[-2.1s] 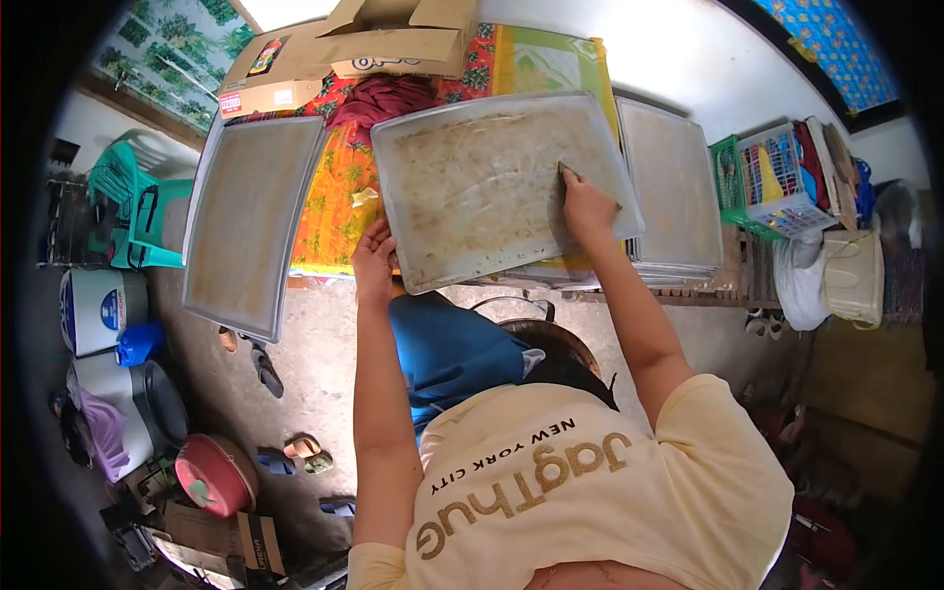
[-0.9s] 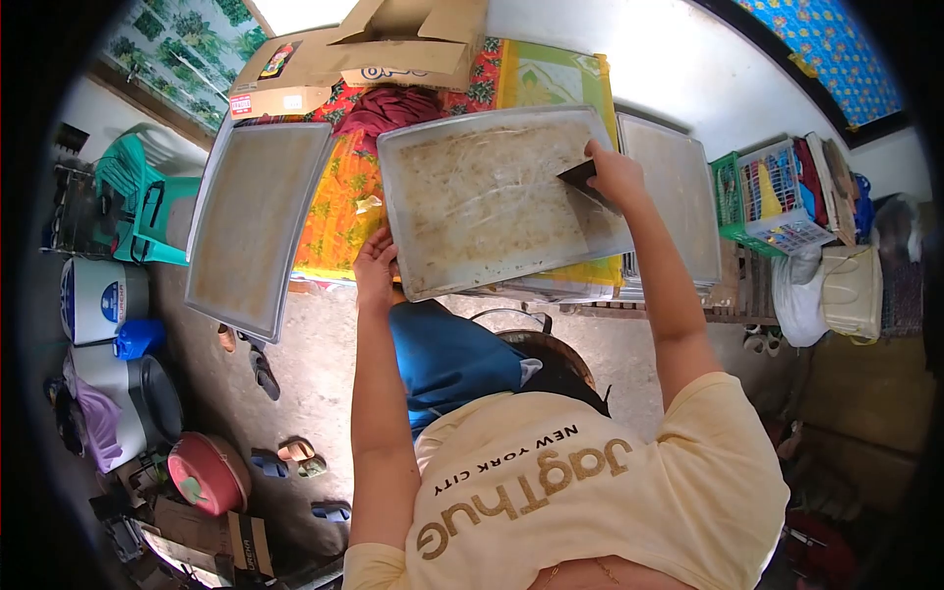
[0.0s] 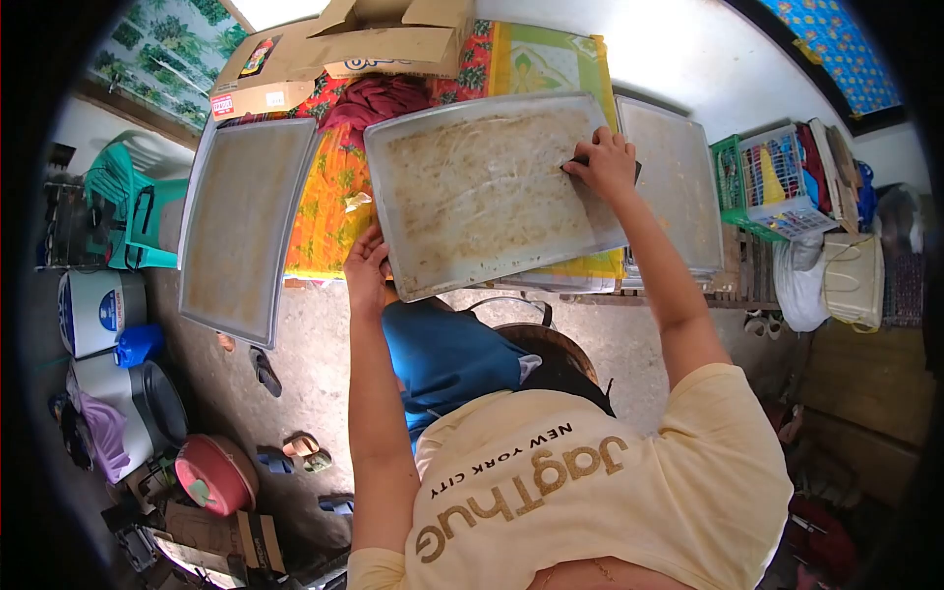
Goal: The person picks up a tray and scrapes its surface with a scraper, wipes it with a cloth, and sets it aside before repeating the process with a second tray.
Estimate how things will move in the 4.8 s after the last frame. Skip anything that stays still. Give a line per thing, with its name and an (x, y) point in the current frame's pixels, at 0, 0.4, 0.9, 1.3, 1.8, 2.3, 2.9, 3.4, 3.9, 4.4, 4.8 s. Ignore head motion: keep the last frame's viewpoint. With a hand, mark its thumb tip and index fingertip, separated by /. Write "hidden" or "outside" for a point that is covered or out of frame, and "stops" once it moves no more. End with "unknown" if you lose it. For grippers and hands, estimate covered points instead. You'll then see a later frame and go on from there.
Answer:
dark rectangular scraper: (599, 168) (598, 172) (599, 170) (579, 179) (559, 166) (557, 169) (507, 196) (498, 212) (469, 182) stops
left hand: (385, 242)/(378, 226) (385, 244)/(377, 228) (384, 242)/(378, 227) (384, 243)/(378, 227) (384, 246)/(377, 229) (385, 245)/(378, 228) (391, 243)/(368, 217) (472, 231)/(479, 195) (467, 203)/(459, 197) (475, 196)/(457, 195) (469, 195)/(459, 186)
right hand: (569, 168)/(580, 159) (566, 168)/(579, 160) (567, 168)/(576, 158) (551, 181)/(560, 169) (523, 172)/(533, 159) (518, 169)/(530, 161) (532, 168)/(529, 169) (529, 205)/(528, 188) (550, 171)/(583, 146) (554, 175)/(568, 154) (553, 174)/(567, 153)

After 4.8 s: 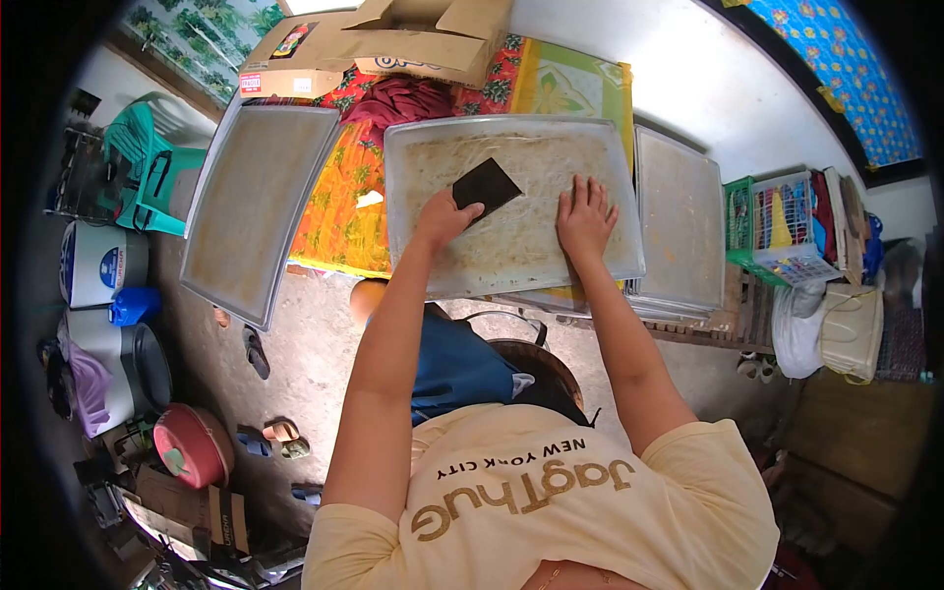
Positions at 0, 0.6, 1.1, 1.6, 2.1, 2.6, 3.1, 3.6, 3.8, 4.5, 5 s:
dark rectangular scraper: (484, 189) (486, 192) (483, 187) (492, 182) (498, 184) (498, 176) (497, 173) (505, 184) (506, 185) (480, 182) (483, 190)
left hand: (480, 206)/(471, 197) (480, 208)/(470, 199) (481, 206)/(473, 196) (490, 202)/(483, 195) (491, 197)/(483, 191) (494, 194)/(486, 188) (496, 193)/(488, 187) (496, 197)/(489, 188) (499, 200)/(492, 188) (479, 203)/(469, 189) (476, 207)/(470, 195)

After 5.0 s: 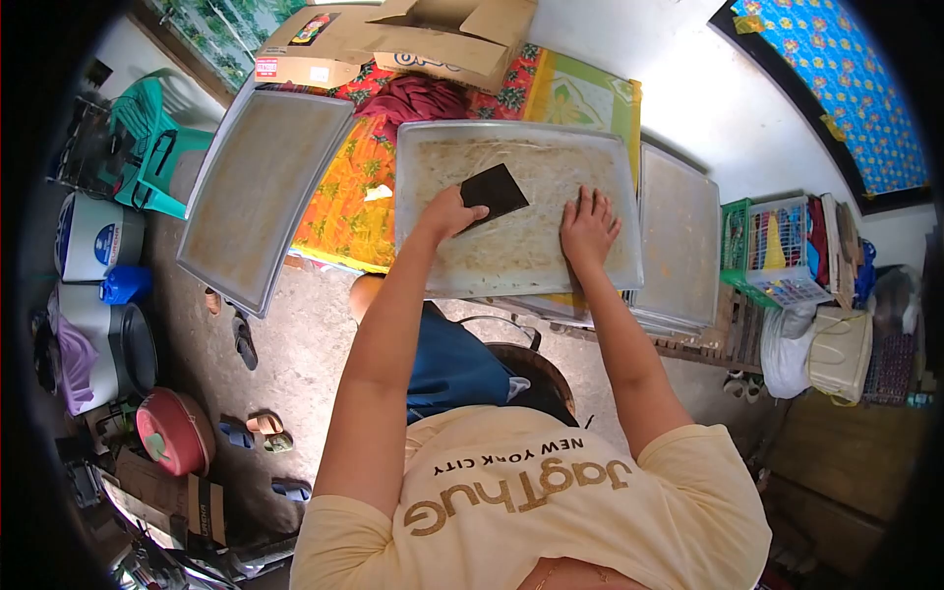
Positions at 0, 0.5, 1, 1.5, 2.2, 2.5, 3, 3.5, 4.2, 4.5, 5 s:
dark rectangular scraper: (491, 193) (492, 190) (494, 200) (492, 206) (503, 202) (505, 211) (506, 205) (514, 210) (519, 211) (517, 210) (498, 218)
left hand: (484, 210)/(478, 198) (486, 209)/(481, 200) (488, 219)/(484, 208) (485, 222)/(477, 211) (497, 223)/(491, 211) (497, 226)/(493, 218) (499, 225)/(493, 217) (505, 229)/(499, 219) (508, 228)/(501, 220) (510, 229)/(501, 219) (496, 235)/(489, 219)

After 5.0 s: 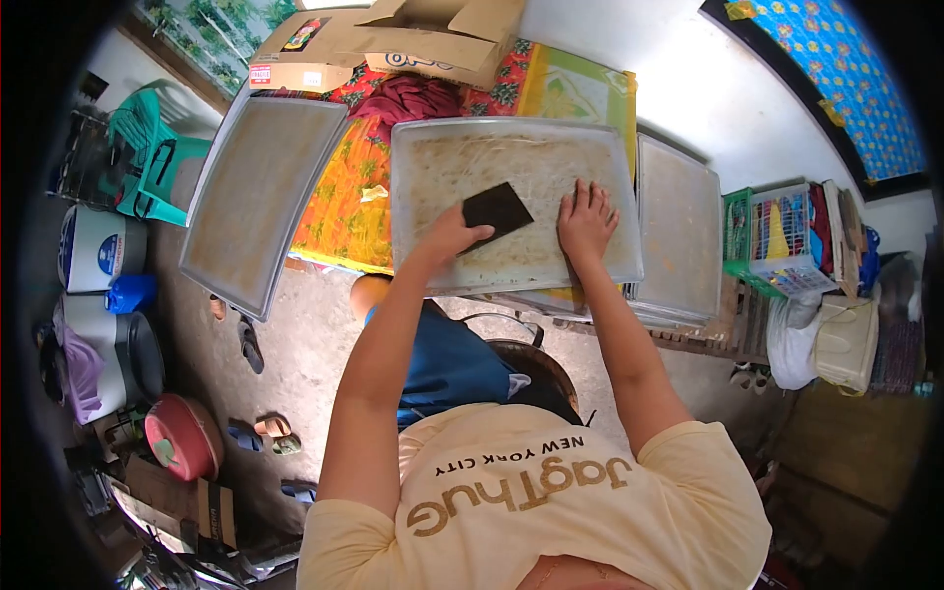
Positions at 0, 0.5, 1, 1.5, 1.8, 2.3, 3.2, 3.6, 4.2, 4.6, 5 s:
dark rectangular scraper: (494, 214) (486, 243) (490, 239) (496, 243) (500, 244) (504, 242) (510, 246) (508, 243) (503, 244) (485, 243) (489, 249)
left hand: (492, 231)/(485, 216) (477, 260)/(469, 248) (481, 262)/(472, 252) (486, 261)/(473, 255) (489, 262)/(476, 256) (497, 260)/(483, 255) (498, 261)/(484, 255) (498, 260)/(486, 254) (493, 262)/(487, 250) (472, 264)/(466, 253) (472, 266)/(466, 253)

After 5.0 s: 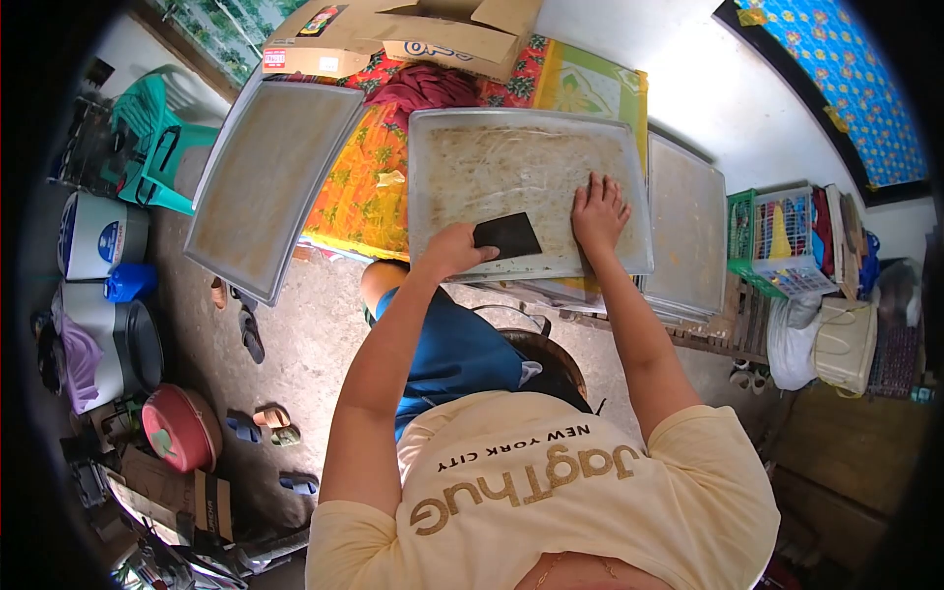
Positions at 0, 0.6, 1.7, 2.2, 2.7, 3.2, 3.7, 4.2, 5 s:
dark rectangular scraper: (504, 237) (486, 219) (470, 221) (484, 193) (480, 187) (482, 186) (484, 191) (475, 181) (479, 177)
left hand: (488, 253)/(481, 241) (480, 238)/(467, 230) (467, 241)/(462, 226) (476, 206)/(471, 195) (474, 204)/(466, 198) (476, 204)/(462, 202) (475, 206)/(462, 201) (474, 199)/(461, 194) (474, 194)/(462, 187)

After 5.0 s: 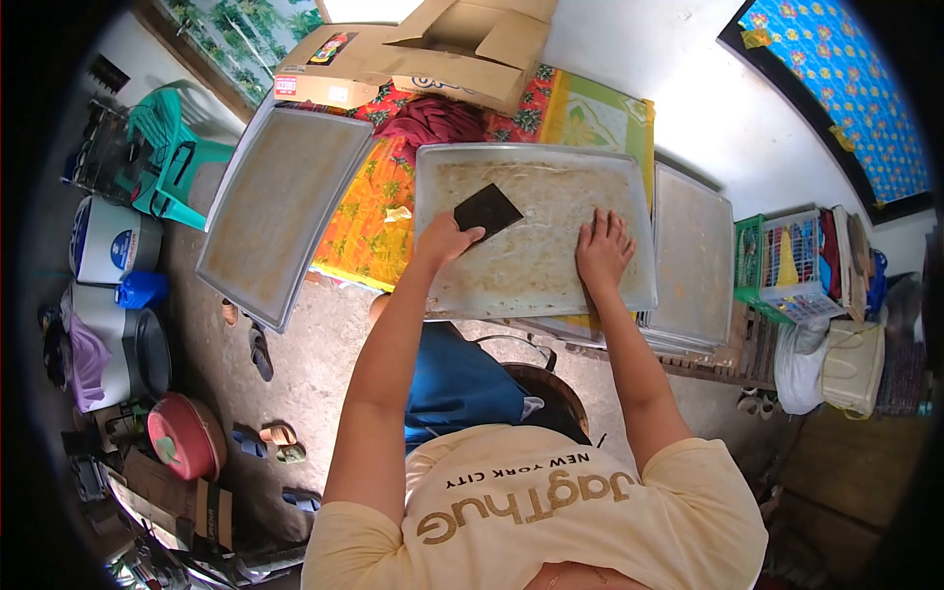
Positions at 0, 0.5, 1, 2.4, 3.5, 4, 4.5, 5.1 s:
dark rectangular scraper: (485, 214) (487, 219) (489, 220) (468, 189) (488, 189) (511, 190) (516, 194) (510, 177)
left hand: (480, 231)/(468, 223) (481, 234)/(468, 224) (482, 234)/(470, 225) (469, 215)/(453, 206) (485, 210)/(468, 201) (506, 203)/(490, 195) (511, 209)/(506, 197) (512, 195)/(496, 189)

